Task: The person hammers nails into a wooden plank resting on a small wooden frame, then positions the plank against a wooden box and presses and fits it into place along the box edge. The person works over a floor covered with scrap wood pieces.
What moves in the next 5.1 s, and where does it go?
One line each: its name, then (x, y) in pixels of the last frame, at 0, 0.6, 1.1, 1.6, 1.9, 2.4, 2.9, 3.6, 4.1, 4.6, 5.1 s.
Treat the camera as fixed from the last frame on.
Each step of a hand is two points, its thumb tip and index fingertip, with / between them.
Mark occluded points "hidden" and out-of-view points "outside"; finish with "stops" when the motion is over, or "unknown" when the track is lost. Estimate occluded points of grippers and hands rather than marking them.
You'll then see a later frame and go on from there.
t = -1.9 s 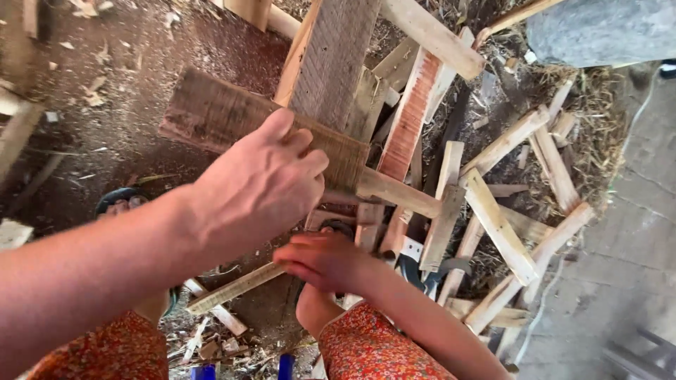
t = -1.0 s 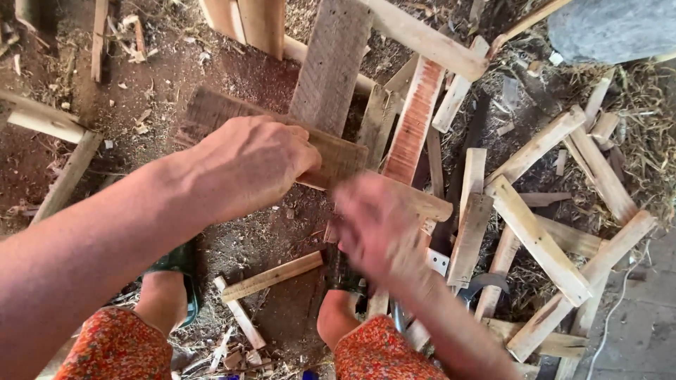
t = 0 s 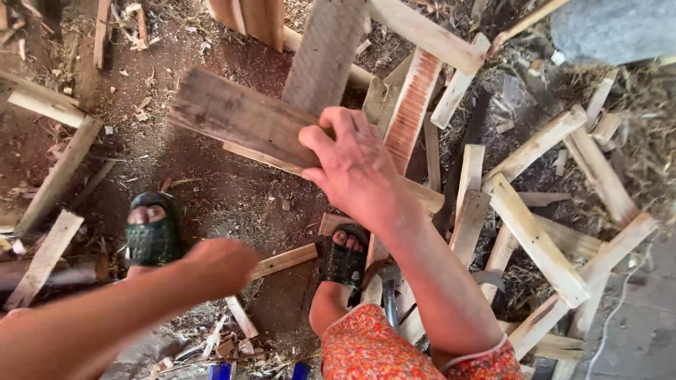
thin light wooden slat: (270, 265) (244, 256) (116, 168) (99, 162) (108, 148) (123, 184) (111, 236) (124, 147) (129, 138) (135, 132) (124, 125)
left hand: (232, 271)/(237, 271) (255, 256)/(268, 248) (165, 169)/(192, 144) (169, 169)/(170, 161) (169, 160)/(173, 146) (171, 186)/(173, 180) (124, 244)/(141, 220) (157, 156)/(149, 149) (157, 142)/(151, 138) (160, 145)/(139, 120) (142, 129)/(143, 124)
right hand: (307, 168)/(309, 139) (308, 175)/(307, 147) (302, 177)/(292, 143) (308, 172)/(300, 138) (305, 171)/(299, 137) (304, 171)/(301, 137) (301, 173)/(297, 137) (300, 173)/(297, 136) (300, 171)/(298, 136) (307, 174)/(302, 141) (307, 175)/(305, 144)

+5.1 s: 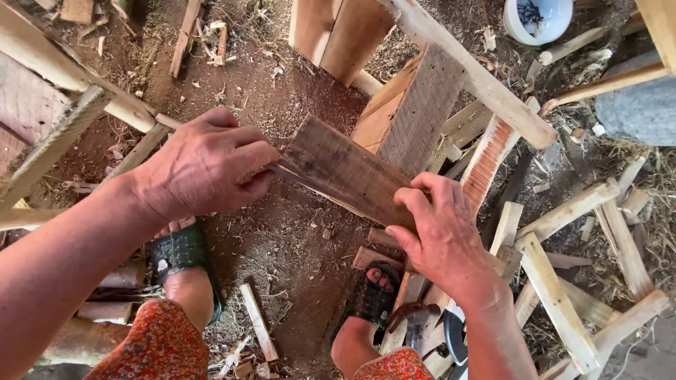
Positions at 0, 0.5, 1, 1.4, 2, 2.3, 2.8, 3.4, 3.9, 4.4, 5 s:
thin light wooden slat: (259, 164) (261, 160) (263, 160) (265, 161) (265, 163) (233, 170) (256, 176) (263, 169) (266, 167) (265, 168) (259, 172)
left hand: (265, 167)/(270, 163) (262, 164)/(273, 154) (266, 164)/(268, 166) (271, 165)/(265, 170) (270, 161)/(265, 168) (245, 165)/(240, 170) (257, 166)/(248, 172) (270, 171)/(269, 170) (270, 169)/(269, 165) (271, 168)/(269, 169) (269, 173)/(277, 172)

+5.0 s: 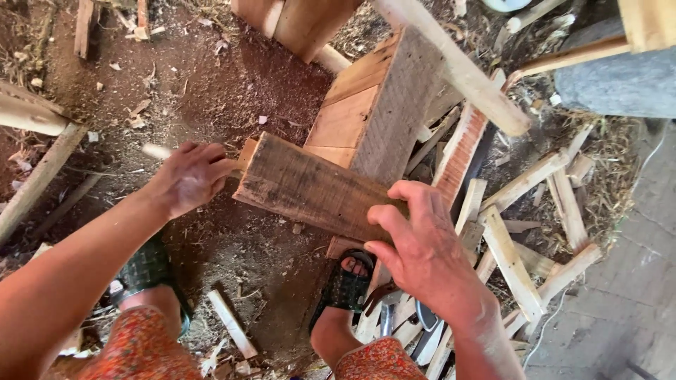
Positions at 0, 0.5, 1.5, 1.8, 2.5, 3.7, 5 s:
thin light wooden slat: (211, 169) (171, 226) (230, 264) (183, 226) (210, 171) (216, 165) (222, 162)
dark weathered plank on small wooden frame: (327, 194) (330, 196) (341, 201) stops
left hand: (223, 170)/(232, 168) (183, 228)/(191, 215) (233, 257)/(246, 179) (192, 233)/(203, 189) (221, 171)/(225, 173) (236, 169)/(235, 166) (243, 171)/(240, 158)

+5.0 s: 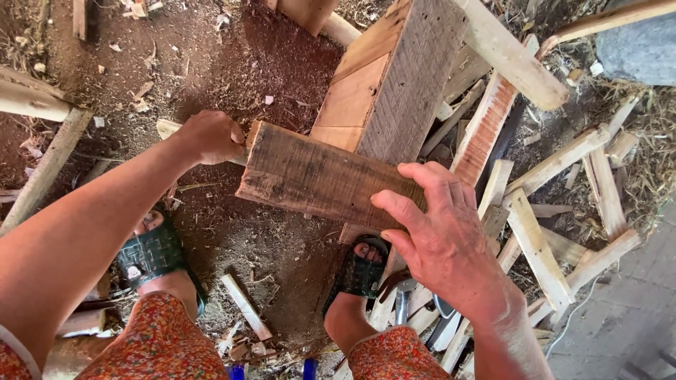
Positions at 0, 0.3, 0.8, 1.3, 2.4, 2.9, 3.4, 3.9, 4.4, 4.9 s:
thin light wooden slat: (224, 150) (224, 150) (225, 149) (221, 150) (214, 153) (224, 184) (221, 185) (215, 194) (201, 180) (200, 183)
left hand: (245, 158)/(242, 145) (244, 156)/(241, 145) (240, 147)/(235, 148) (244, 154)/(238, 145) (249, 167)/(240, 152) (244, 170)/(253, 171) (240, 178)/(234, 173) (229, 177)/(228, 180) (221, 167)/(225, 173) (223, 167)/(220, 180)

